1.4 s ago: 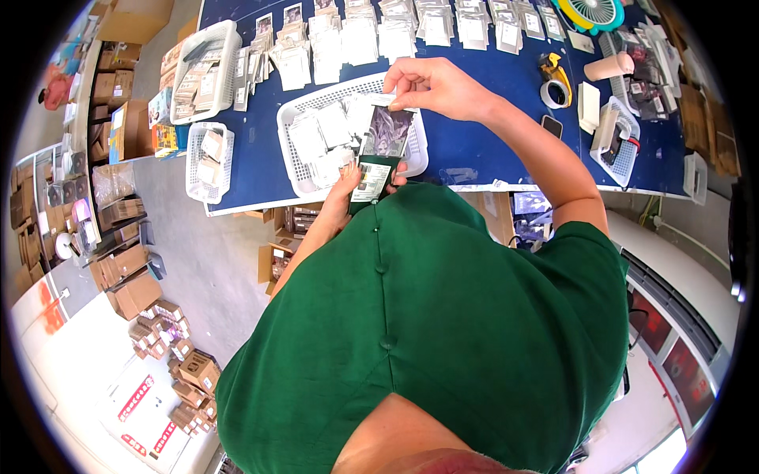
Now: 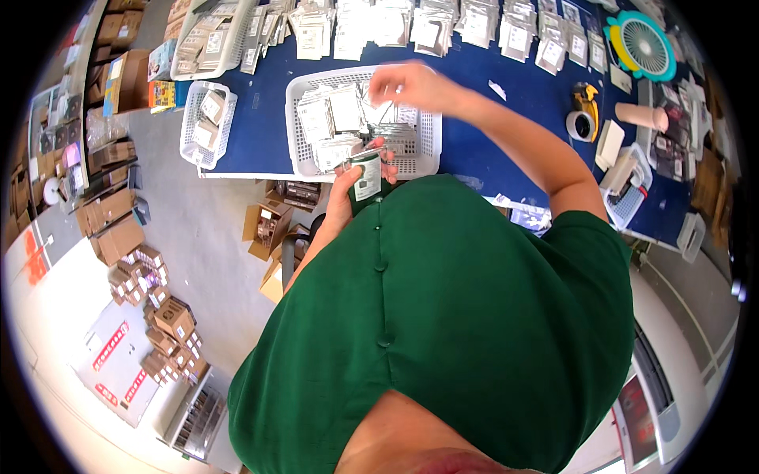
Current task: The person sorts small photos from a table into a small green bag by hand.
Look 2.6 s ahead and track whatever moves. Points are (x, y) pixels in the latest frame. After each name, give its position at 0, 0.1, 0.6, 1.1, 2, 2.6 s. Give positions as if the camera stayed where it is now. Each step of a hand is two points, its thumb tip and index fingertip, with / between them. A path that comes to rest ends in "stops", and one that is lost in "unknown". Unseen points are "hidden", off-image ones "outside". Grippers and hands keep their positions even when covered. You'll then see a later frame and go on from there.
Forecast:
small green bag with white label: (366, 177) (363, 182) (354, 217) (362, 205) (403, 168) (390, 174)
small photo in clear sleeve: hidden hidden (350, 196) (378, 169) (405, 140) (386, 149)
left hand: (357, 165)/(382, 142) (360, 171)/(383, 154) (344, 210)/(373, 181) (344, 197)/(389, 180) (394, 153)/(406, 144) (380, 164)/(399, 148)
right hand: (377, 102)/(374, 98) (377, 157)/(377, 154) (372, 199)/(372, 193) (391, 149)/(394, 143) (424, 153)/(428, 148) (409, 153)/(409, 154)

